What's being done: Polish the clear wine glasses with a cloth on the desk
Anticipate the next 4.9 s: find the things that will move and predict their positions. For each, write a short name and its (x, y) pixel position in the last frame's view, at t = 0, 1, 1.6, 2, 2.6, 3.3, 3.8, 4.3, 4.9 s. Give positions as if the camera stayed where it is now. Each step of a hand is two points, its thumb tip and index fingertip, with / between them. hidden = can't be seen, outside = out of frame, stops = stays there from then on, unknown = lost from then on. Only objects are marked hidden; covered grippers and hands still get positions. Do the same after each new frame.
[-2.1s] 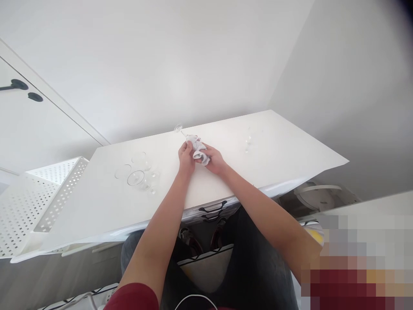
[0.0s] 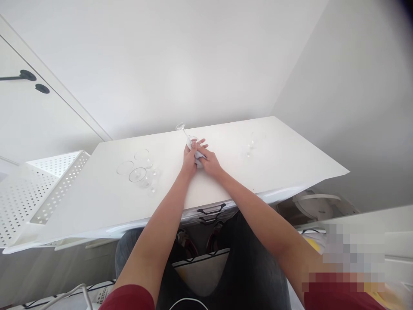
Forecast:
light grey cloth: (199, 157) (202, 155) (206, 151) (214, 145) (210, 151) (205, 152) (204, 160) (205, 163) (204, 154)
clear wine glass: (192, 142) (193, 145) (197, 142) (192, 144) (199, 146) (198, 146) (201, 150) (199, 151) (196, 150)
left hand: (195, 140)/(198, 140) (194, 139)/(199, 138) (195, 141)/(197, 137) (190, 139)/(189, 138) (200, 142)/(202, 141) (204, 149)/(200, 137) (202, 145)/(205, 143) (193, 141)/(202, 144) (190, 139)/(194, 143)
right hand: (199, 158)/(192, 149) (201, 153)/(197, 146) (205, 151)/(205, 150) (216, 141)/(214, 141) (219, 141)/(216, 138) (207, 145)/(211, 147) (206, 145)/(201, 150) (201, 152)/(200, 156) (202, 149)/(203, 144)

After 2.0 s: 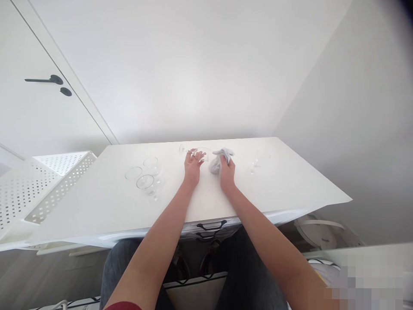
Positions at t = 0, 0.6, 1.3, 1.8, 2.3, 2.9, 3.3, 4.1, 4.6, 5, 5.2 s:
light grey cloth: (219, 159) (216, 164) (211, 166) (209, 173) (210, 176) (210, 167) (218, 165) (220, 156) (214, 160) (209, 171) (207, 173)
clear wine glass: (199, 156) (205, 159) (205, 159) (207, 163) (205, 164) (202, 162) (210, 164) (216, 161) (215, 151) (204, 160) (201, 160)
left hand: (198, 152)/(197, 151) (208, 156)/(209, 155) (210, 162)/(207, 151) (209, 158)/(212, 157) (202, 153)/(209, 158) (198, 152)/(201, 156) (208, 156)/(208, 159) (219, 166)/(212, 168) (216, 167)/(215, 161) (200, 152)/(208, 153) (200, 153)/(204, 154)
right hand: (222, 156)/(220, 155) (225, 156)/(222, 153) (214, 159)/(218, 161) (212, 159)/(207, 163) (207, 165)/(205, 169) (208, 162)/(209, 157) (221, 155)/(217, 157) (230, 151)/(218, 156) (217, 156)/(216, 159) (209, 165)/(205, 166) (202, 171)/(204, 167)

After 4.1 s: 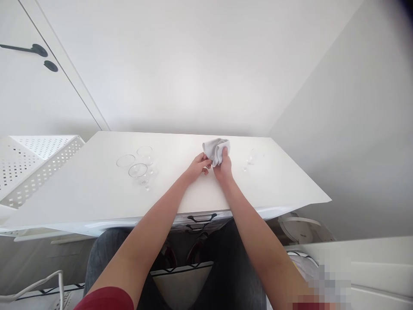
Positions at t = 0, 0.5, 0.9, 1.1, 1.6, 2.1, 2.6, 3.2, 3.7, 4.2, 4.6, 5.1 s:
light grey cloth: (216, 151) (210, 154) (204, 165) (202, 166) (202, 165) (203, 165) (200, 164) (200, 165) (205, 166) (200, 166) (217, 155) (196, 167)
clear wine glass: (212, 155) (212, 145) (200, 153) (197, 153) (197, 152) stops
left hand: (214, 160)/(208, 162) (211, 161)/(211, 155) (197, 145)/(205, 147) (197, 145)/(201, 147) (191, 143)/(200, 147) (190, 143)/(200, 147) (191, 144)/(198, 146) (189, 143)/(197, 146) (189, 142)/(199, 147) (190, 143)/(198, 146) (185, 142)/(194, 144) (190, 142)/(199, 146)
right hand: (226, 146)/(214, 151) (214, 150)/(212, 153) (205, 158)/(201, 160) (197, 165)/(200, 160) (198, 160)/(198, 161) (198, 162)/(198, 163) (196, 162)/(202, 163) (196, 163)/(201, 162) (199, 159)/(199, 163) (196, 164)/(199, 161) (221, 151)/(220, 150) (197, 162)/(198, 163)

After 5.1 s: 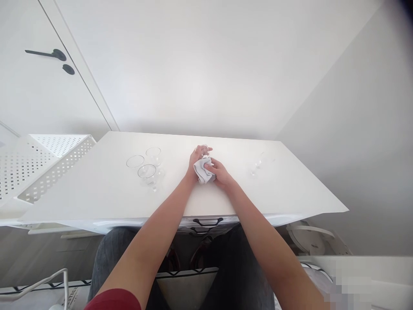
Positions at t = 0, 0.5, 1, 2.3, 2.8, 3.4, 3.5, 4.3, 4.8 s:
light grey cloth: (204, 170) (205, 169) (212, 158) (217, 156) (216, 167) (211, 169) (214, 170) (210, 162) (204, 171)
left hand: (199, 144)/(207, 149) (199, 145)/(206, 148) (187, 145)/(191, 143) (202, 147)/(198, 143) (202, 147)/(202, 144) (191, 144)/(199, 146) (189, 144)/(197, 146) (205, 147)/(208, 150) (209, 150)/(208, 143)
right hand: (206, 164)/(205, 165) (204, 166)/(211, 167) (220, 154)/(218, 155) (230, 151)/(223, 147) (219, 154)/(218, 158) (219, 154)/(216, 160) (221, 153)/(215, 160) (209, 161)/(209, 151) (207, 174)/(201, 165)

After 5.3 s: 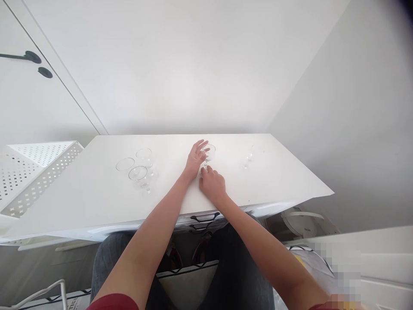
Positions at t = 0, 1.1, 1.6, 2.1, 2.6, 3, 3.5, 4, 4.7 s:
light grey cloth: hidden hidden hidden hidden (210, 184) (149, 194) (191, 171) (205, 159) (215, 162)
clear wine glass: (208, 155) (238, 155) stops
clear wine glass: (139, 177) (139, 177) (139, 177) (139, 177) (139, 177) (140, 177) (187, 158) (201, 150) (201, 155)
left hand: (206, 152)/(205, 142) (197, 146)/(204, 152) (196, 146)/(204, 155) (191, 146)/(190, 160) (178, 150)/(182, 160) (179, 150)/(181, 160) (178, 147)/(188, 152) (199, 146)/(204, 143) (196, 145)/(200, 140)
right hand: (204, 178)/(203, 171) (230, 178)/(230, 166) (229, 178)/(228, 172) (231, 180)/(230, 175) (212, 187)/(209, 178) (147, 196)/(140, 171) (185, 165)/(188, 167) (204, 154)/(204, 158) (217, 155)/(217, 157)

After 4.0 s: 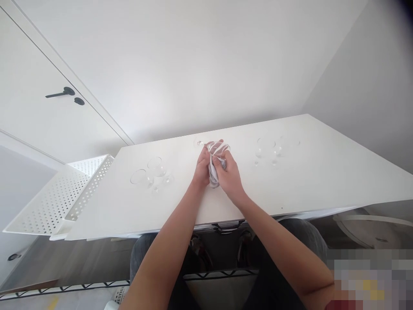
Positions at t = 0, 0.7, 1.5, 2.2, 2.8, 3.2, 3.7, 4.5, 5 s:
light grey cloth: (217, 162) (229, 164) (216, 160) (222, 163) (220, 166) (226, 164) (224, 163) (220, 169) (218, 170)
clear wine glass: (214, 150) (214, 156) (208, 152) (210, 153) (210, 156) (215, 157) (215, 155) (211, 159) (206, 163)
left hand: (208, 147)/(215, 142) (205, 147)/(210, 139) (201, 148)/(216, 145) (208, 148)/(220, 146) (209, 149)/(210, 142) (212, 150)/(215, 142) (210, 148)/(216, 144) (212, 150)/(215, 150) (205, 158)/(205, 156)
right hand: (214, 157)/(216, 161) (231, 156)/(232, 157) (218, 177)/(212, 152) (225, 167)/(216, 157) (222, 167)/(216, 158) (230, 162)/(223, 160) (228, 161)/(221, 156) (221, 165)/(214, 163) (221, 166)/(214, 168)

